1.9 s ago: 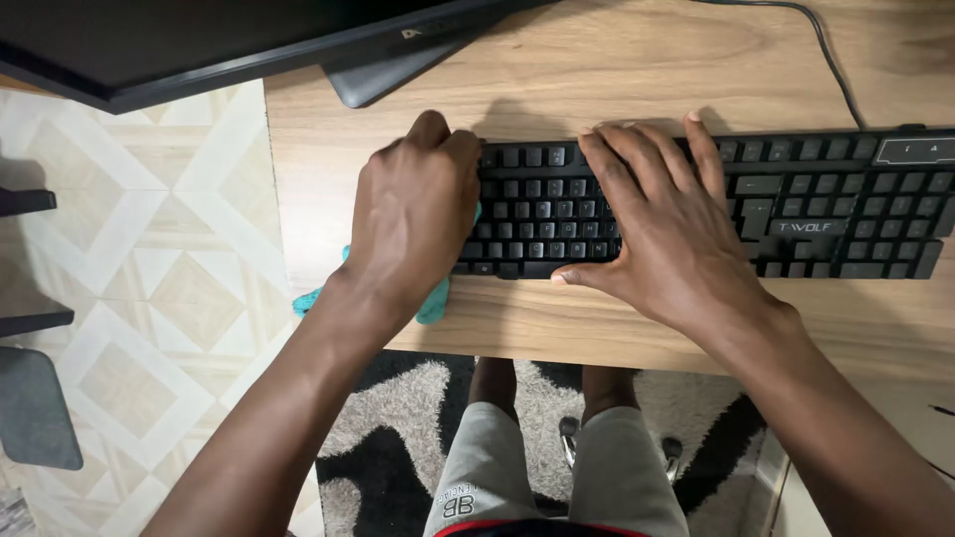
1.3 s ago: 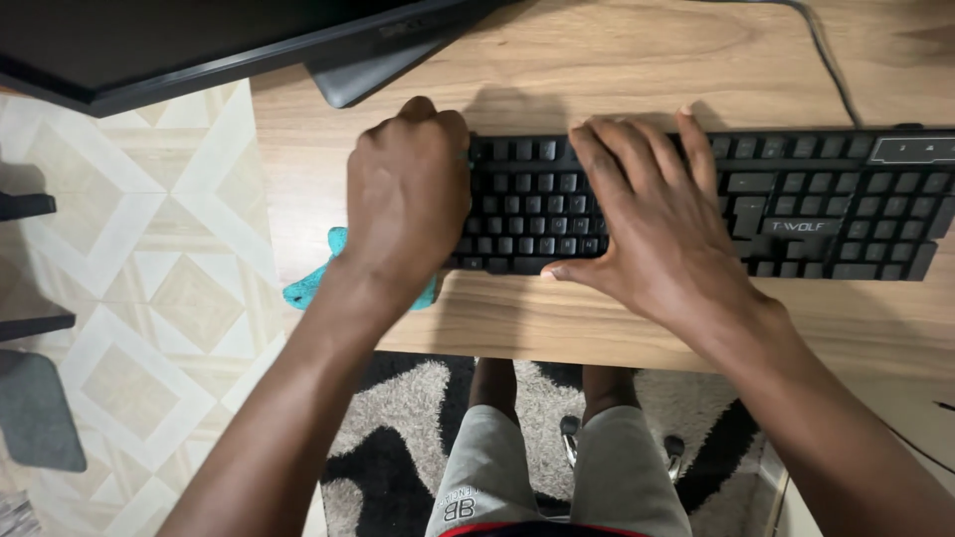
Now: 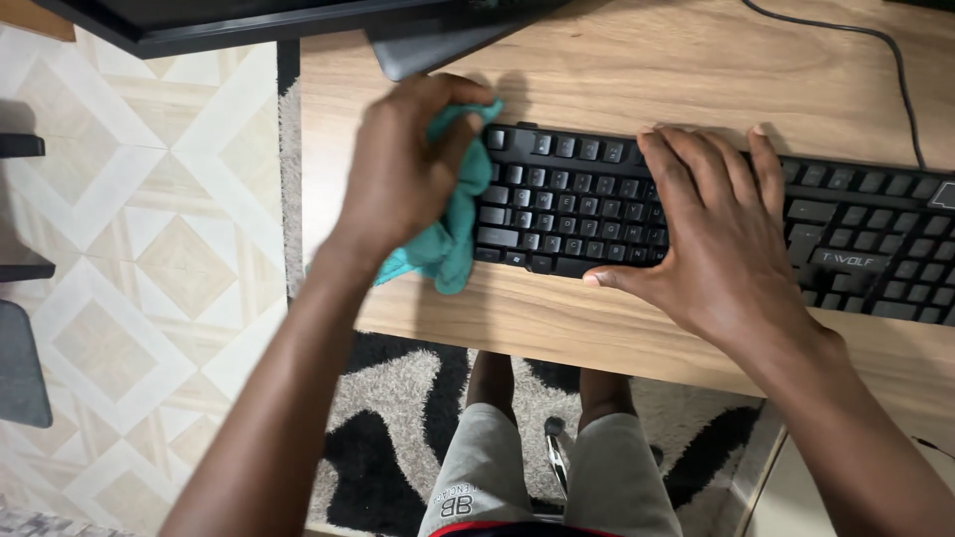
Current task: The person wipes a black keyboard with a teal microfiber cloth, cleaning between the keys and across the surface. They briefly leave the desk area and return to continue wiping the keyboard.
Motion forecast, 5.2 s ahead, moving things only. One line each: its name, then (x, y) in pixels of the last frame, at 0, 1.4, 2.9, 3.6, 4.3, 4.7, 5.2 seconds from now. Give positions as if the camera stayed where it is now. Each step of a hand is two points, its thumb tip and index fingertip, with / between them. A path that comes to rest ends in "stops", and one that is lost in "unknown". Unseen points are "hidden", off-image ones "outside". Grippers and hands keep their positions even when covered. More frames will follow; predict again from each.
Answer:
teal microfiber cloth: (451, 224) (436, 250) (701, 251) (680, 261) (707, 232) (654, 261) (660, 265)
left hand: (472, 124)/(487, 99) (416, 180)/(431, 145) (546, 226)/(489, 159) (537, 213)/(477, 153) stops
right hand: (595, 288)/(648, 133) (593, 286)/(648, 124) (619, 137)/(636, 125) (626, 181)/(598, 102) (630, 153)/(635, 102) (625, 187)/(608, 142) (641, 186)/(635, 161)

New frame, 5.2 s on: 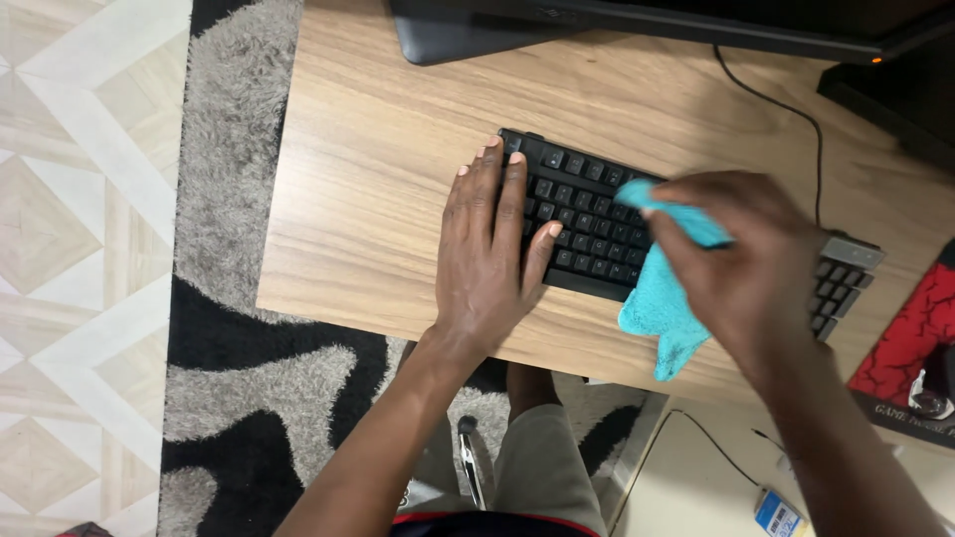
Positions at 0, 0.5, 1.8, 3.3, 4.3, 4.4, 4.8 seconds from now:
teal microfiber cloth: (668, 286) (661, 291) (672, 326) (716, 336) (752, 338) stops
left hand: (555, 222)/(516, 158) (557, 223)/(514, 157) (568, 244)/(559, 176) (571, 249)/(569, 187) (574, 253)/(575, 191) stops
right hand: (658, 216)/(659, 193) (650, 225)/(646, 198) (663, 244)/(646, 216) (755, 270)/(736, 254) (823, 301)/(805, 273) (823, 304)/(806, 269) (850, 305)/(830, 278)

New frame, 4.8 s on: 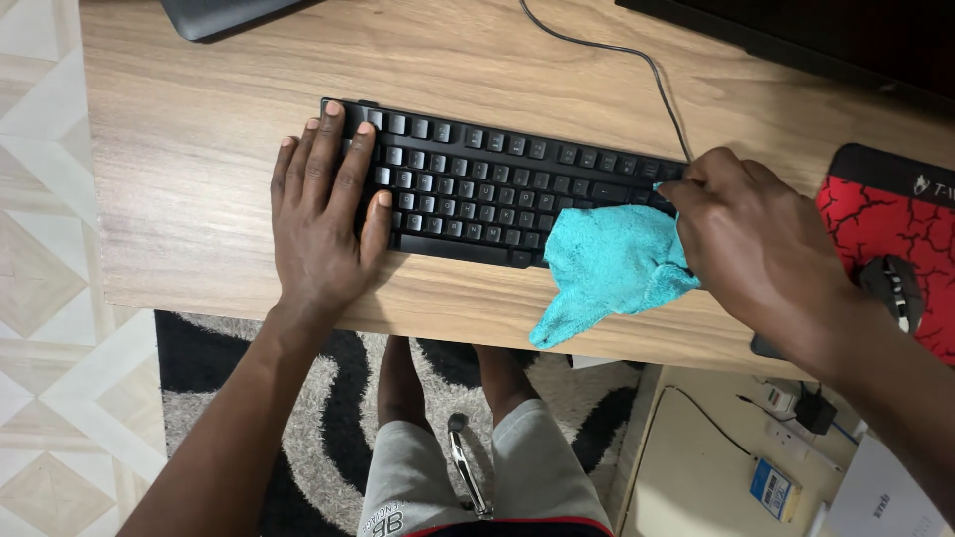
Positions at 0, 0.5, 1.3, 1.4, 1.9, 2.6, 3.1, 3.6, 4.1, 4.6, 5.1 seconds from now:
teal microfiber cloth: (618, 265) (637, 271) (676, 292) (681, 291) (676, 287) (706, 264) (697, 258) (696, 282) (712, 299) (701, 320) (625, 368)
right hand: (699, 215)/(678, 190) (737, 227)/(707, 195) (731, 217)/(712, 192) (772, 216)/(756, 189) (646, 193)/(639, 158) (613, 219)/(591, 169) (604, 244)/(578, 207) (596, 236)/(590, 200) (617, 238)/(615, 199) (612, 320)/(615, 288) (523, 366)/(516, 340)

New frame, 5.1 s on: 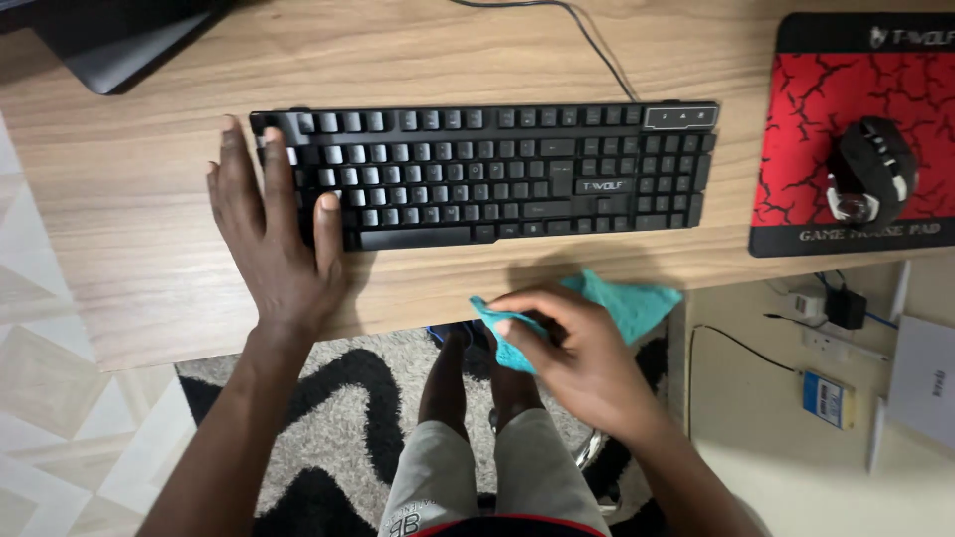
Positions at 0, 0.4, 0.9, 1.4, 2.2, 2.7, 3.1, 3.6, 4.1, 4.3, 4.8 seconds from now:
teal microfiber cloth: (604, 309) (454, 356) (543, 330) (623, 313) (657, 267) (596, 235) (594, 236) (581, 241) (591, 252) (591, 271) (594, 280)
left hand: (324, 192)/(275, 137) (535, 408)/(526, 293) (554, 342)/(563, 319) (624, 326)/(632, 302) (657, 283)/(667, 253) (584, 202)/(608, 185) (584, 209)/(606, 185) (585, 213)/(605, 192) (614, 214)/(620, 206) (596, 213)/(623, 190) (589, 206)/(615, 189)
right hand: (503, 334)/(491, 311) (529, 348)/(525, 303) (579, 350)/(583, 275) (664, 320)/(648, 305) (709, 260)/(699, 251) (656, 198)/(660, 187) (647, 203)/(645, 188) (643, 204)/(646, 200) (646, 206)/(649, 196) (642, 201)/(666, 162) (642, 202)/(676, 120)

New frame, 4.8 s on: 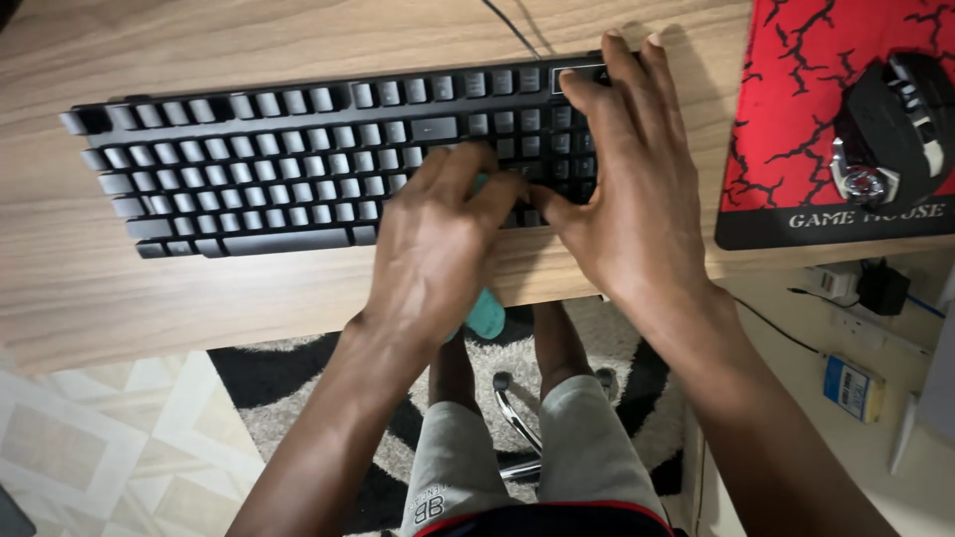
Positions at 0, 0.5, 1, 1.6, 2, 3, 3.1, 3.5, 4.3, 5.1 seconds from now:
teal microfiber cloth: (480, 295) (476, 305) (473, 317) (444, 342) (401, 337) (141, 490) outside (57, 270) (201, 219) (213, 214)
left hand: (477, 202)/(506, 180) (473, 201)/(492, 178) (428, 239)/(460, 183) (460, 349)/(457, 320) (419, 352)/(417, 325) (177, 467)/(182, 425) (108, 491)/(145, 479) (227, 298)/(239, 237) (401, 169)/(410, 153) (398, 144)/(428, 137)
right hand: (547, 194)/(570, 87) (547, 194)/(566, 89) (537, 196)/(567, 96) (486, 352)/(490, 340) (445, 318)/(439, 318) outside/(150, 526) outside (292, 257)/(294, 250) (471, 171)/(470, 153) (489, 158)/(484, 143)

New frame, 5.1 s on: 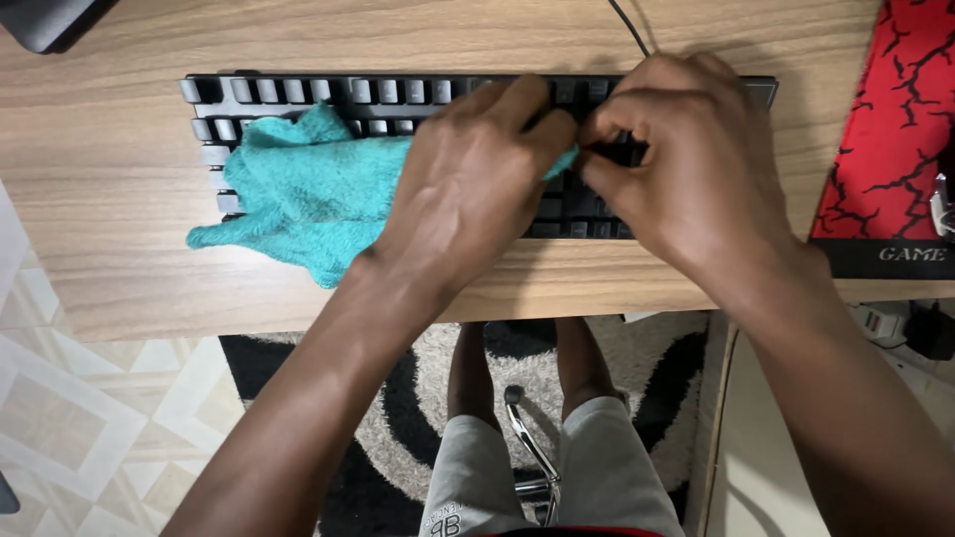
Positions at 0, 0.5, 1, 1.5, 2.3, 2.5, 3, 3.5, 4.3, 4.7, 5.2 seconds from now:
teal microfiber cloth: (322, 191) (317, 186) (326, 190) (309, 195) (286, 207) (292, 207) (279, 206) (253, 218) (114, 364) (72, 376) (317, 326)
left hand: (515, 137)/(547, 133) (527, 146)/(530, 152) (531, 147)/(539, 156) (485, 142)/(488, 155) (432, 147)/(460, 145) (460, 145)/(485, 136) (421, 140)/(445, 145) (383, 138)/(407, 140) (1, 332)/outside (169, 246)/(128, 239) (421, 267)/(388, 230)
right hand: (602, 160)/(602, 144) (581, 187)/(604, 71) (580, 189)/(605, 73) (577, 183)/(610, 72) (576, 185)/(604, 77) (577, 185)/(605, 75) (576, 184)/(602, 75) (578, 183)/(601, 76) (554, 195)/(569, 125) (425, 124)/(448, 50) (401, 129)/(418, 81)

